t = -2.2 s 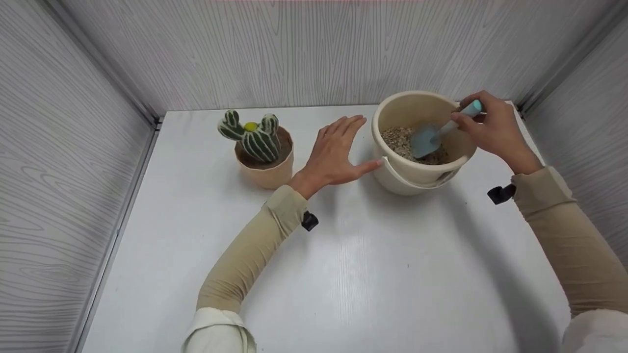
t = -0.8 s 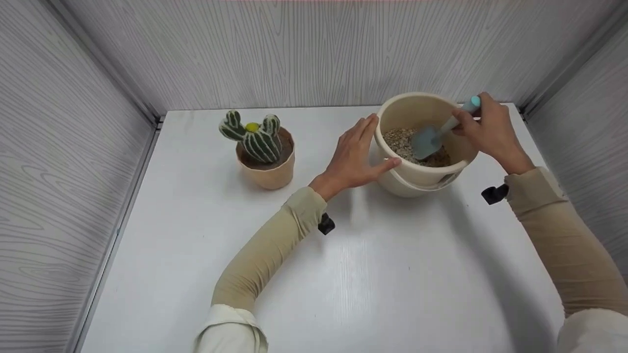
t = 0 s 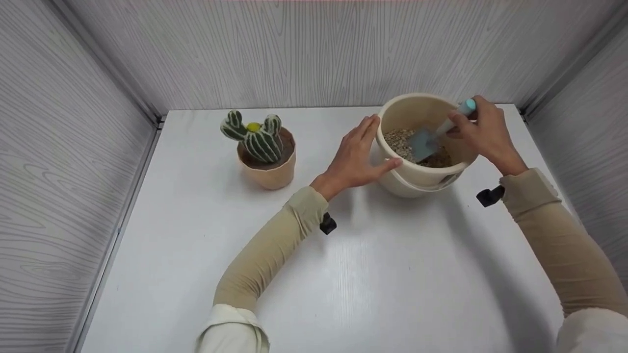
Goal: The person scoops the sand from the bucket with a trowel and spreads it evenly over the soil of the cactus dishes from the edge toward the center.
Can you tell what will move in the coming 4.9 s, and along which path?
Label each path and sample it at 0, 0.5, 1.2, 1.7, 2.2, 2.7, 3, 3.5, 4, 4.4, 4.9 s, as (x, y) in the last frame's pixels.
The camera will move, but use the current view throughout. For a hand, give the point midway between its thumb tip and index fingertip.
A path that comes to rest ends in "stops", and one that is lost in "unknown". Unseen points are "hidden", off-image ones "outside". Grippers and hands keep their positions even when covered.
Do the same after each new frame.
right hand: (448, 110) (442, 115) (440, 115) (438, 114) (440, 113) (443, 111) (446, 111) (449, 108) (454, 106) (456, 104) (461, 102)

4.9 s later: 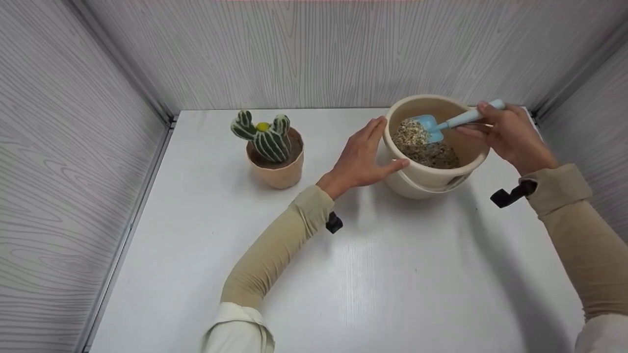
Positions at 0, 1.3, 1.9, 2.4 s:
left hand: (392, 135) (369, 140) (350, 145) (319, 150)

